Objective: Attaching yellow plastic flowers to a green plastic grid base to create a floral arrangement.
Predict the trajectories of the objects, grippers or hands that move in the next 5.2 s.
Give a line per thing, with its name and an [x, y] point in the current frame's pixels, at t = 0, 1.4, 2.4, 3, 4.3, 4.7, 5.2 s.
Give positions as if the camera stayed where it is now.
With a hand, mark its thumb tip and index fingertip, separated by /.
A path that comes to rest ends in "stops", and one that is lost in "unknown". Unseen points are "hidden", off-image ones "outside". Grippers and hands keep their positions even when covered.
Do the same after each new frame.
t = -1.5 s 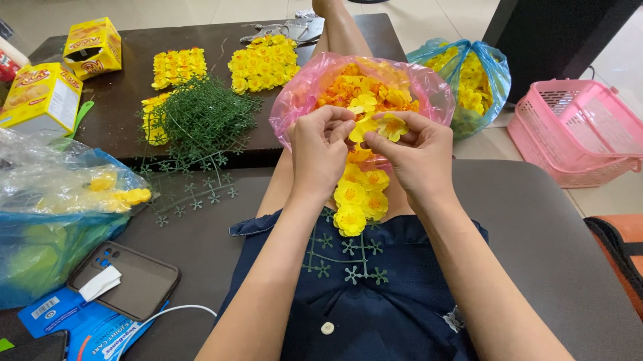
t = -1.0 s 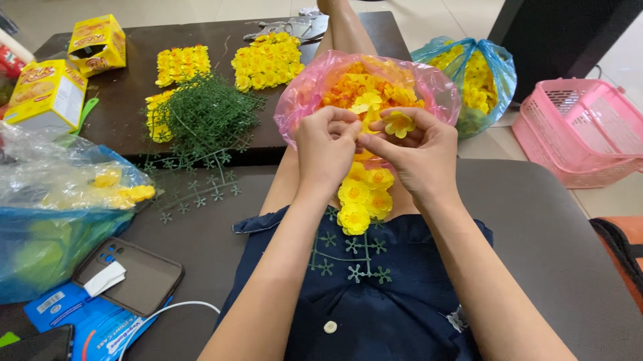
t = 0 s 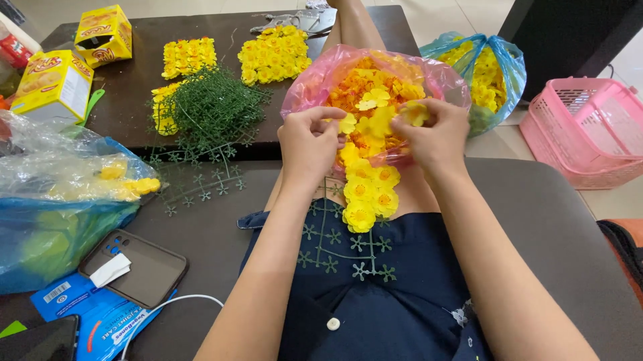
yellow plastic flower: [413, 115] [373, 126] [379, 123] [412, 134] [382, 133] stops
yellow petal layer: [346, 123] [358, 117] [373, 122] hidden hidden hidden hidden
left hand: [336, 125]/[347, 115] [355, 110]/[352, 105] [370, 122]/[377, 106] [379, 108]/[369, 100] [371, 119]/[364, 111] [369, 112]/[370, 111] [379, 116]/[386, 113]
right hand: [394, 121]/[406, 105] [354, 135]/[360, 124] [361, 131]/[378, 107] [398, 131]/[411, 121] [374, 142]/[385, 122] [373, 141]/[382, 119] [378, 139]/[389, 122]

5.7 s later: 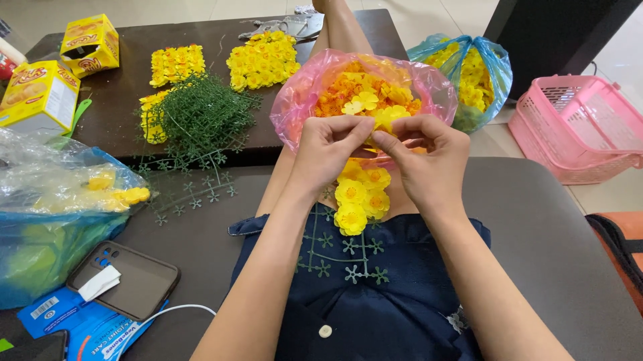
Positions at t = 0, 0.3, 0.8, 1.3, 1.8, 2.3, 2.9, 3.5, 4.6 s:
green plastic grid with yellow flowers: [346, 226] [346, 226] [346, 226] [361, 241] [350, 226] [351, 223] [351, 224] [350, 226] [356, 224]
yellow plastic flower: [379, 128] [383, 129] [393, 168] [391, 180] [379, 188] [373, 193] [372, 195] [371, 197] [365, 200]
left hand: [376, 121]/[382, 116] [370, 118]/[382, 122] [371, 188]/[372, 185] [369, 225]/[374, 204] [369, 202]/[366, 196] [363, 194]/[372, 186] [361, 189]/[370, 186] [355, 194]/[369, 187] [347, 198]/[363, 188]
right hand: [369, 133]/[390, 124] [368, 131]/[392, 116] [378, 167]/[389, 159] [381, 185]/[393, 163] [367, 194]/[376, 174] [372, 201]/[378, 191] [372, 199]/[378, 195] [374, 197]/[379, 196] [367, 199]/[374, 197]

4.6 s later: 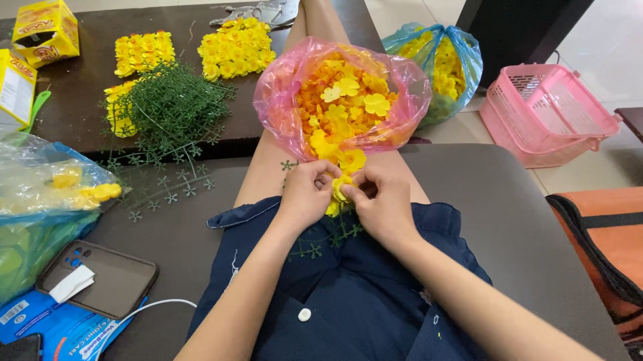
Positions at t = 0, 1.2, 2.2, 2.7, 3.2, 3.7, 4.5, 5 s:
green plastic grid with yellow flowers: [334, 211] [324, 210] [327, 212] [326, 210] [324, 208] [327, 186] [323, 166] [342, 164]
yellow plastic flower: [343, 188] [336, 182] [338, 187] [338, 184] [339, 178] [345, 164] [339, 170] [370, 170]
left hand: [325, 186]/[340, 176] [323, 183]/[335, 170] [330, 185]/[340, 176] [328, 175]/[334, 172] [331, 174]/[338, 166] [312, 158]/[313, 160] [319, 143]/[296, 137] [307, 116]/[289, 120]
right hand: [344, 186]/[351, 185] [341, 178]/[344, 179] [342, 181]/[347, 182] [341, 180]/[347, 181] [343, 171]/[352, 173] [355, 164]/[363, 162] [343, 157]/[338, 148] [367, 143]/[352, 137]

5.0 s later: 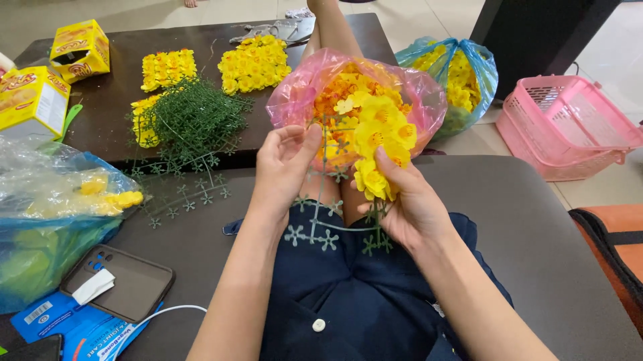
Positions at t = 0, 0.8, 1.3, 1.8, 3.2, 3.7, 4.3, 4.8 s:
green plastic grid with yellow flowers: [354, 172] [347, 238] [345, 244] stops
yellow plastic flower: [382, 178] [379, 237] [377, 242] stops
left hand: [320, 126]/[303, 130] [335, 205]/[329, 208] [318, 145]/[313, 144] [322, 150]/[309, 132] [337, 112]/[336, 110] [343, 114]/[331, 107] [335, 101]/[341, 97] [343, 108]/[342, 103]
right hand: [378, 151]/[364, 147] [351, 196]/[365, 190] [375, 147]/[379, 145] [358, 118]/[358, 118] [366, 104]/[372, 102] [356, 108]/[358, 107] [364, 97]/[367, 103] [369, 99]/[369, 92]

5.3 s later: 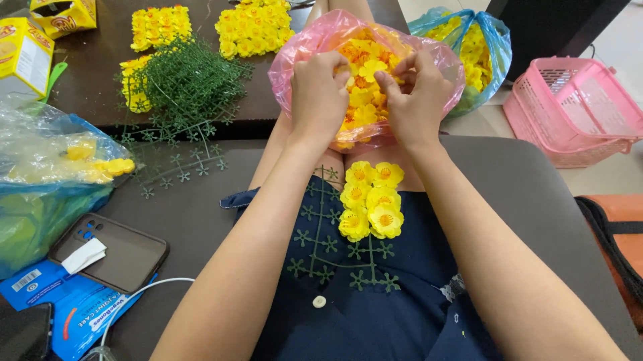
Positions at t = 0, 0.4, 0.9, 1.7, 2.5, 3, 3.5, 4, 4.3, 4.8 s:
yellow plastic flower: hidden [351, 88] [357, 102] [362, 104] [351, 103] [352, 108] [346, 117] [350, 114] stops
left hand: [348, 72]/[349, 64] [347, 79]/[354, 83] [352, 96]/[355, 96] [357, 100]/[361, 102] [345, 99]/[352, 91] [348, 101]/[349, 100] [340, 102]/[343, 102] [347, 104]/[351, 102] [348, 99]/[353, 98] [352, 108]/[358, 105]
right hand: [379, 68]/[393, 70] [380, 77]/[378, 82] [378, 83]/[376, 99] [386, 82]/[389, 83] [390, 73]/[388, 83] [359, 102]/[363, 96] [347, 121]/[352, 108] [350, 117]/[357, 104] [350, 112]/[359, 103] [353, 112]/[362, 107]

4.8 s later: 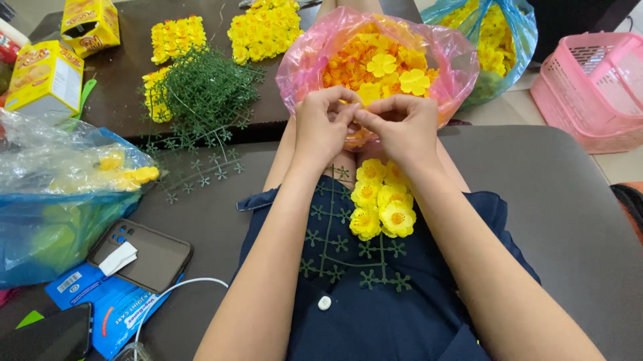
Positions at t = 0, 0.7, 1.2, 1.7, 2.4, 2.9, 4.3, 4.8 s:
yellow plastic flower: [359, 114] [369, 99] [373, 112] [400, 112] [411, 110] [395, 103] [416, 102] [404, 107]
left hand: [358, 105]/[364, 102] [358, 103]/[362, 92] [359, 111]/[357, 97] [359, 91]/[355, 89] [381, 47]/[382, 34] [365, 104]/[348, 90] [379, 102]/[353, 86] [369, 99]/[358, 91]
right hand: [359, 109]/[368, 104] [353, 112]/[384, 82] [354, 111]/[354, 109] [392, 102]/[396, 95] [401, 101]/[397, 97] [378, 100]/[392, 80] [393, 100]/[413, 83] [380, 106]/[399, 89]

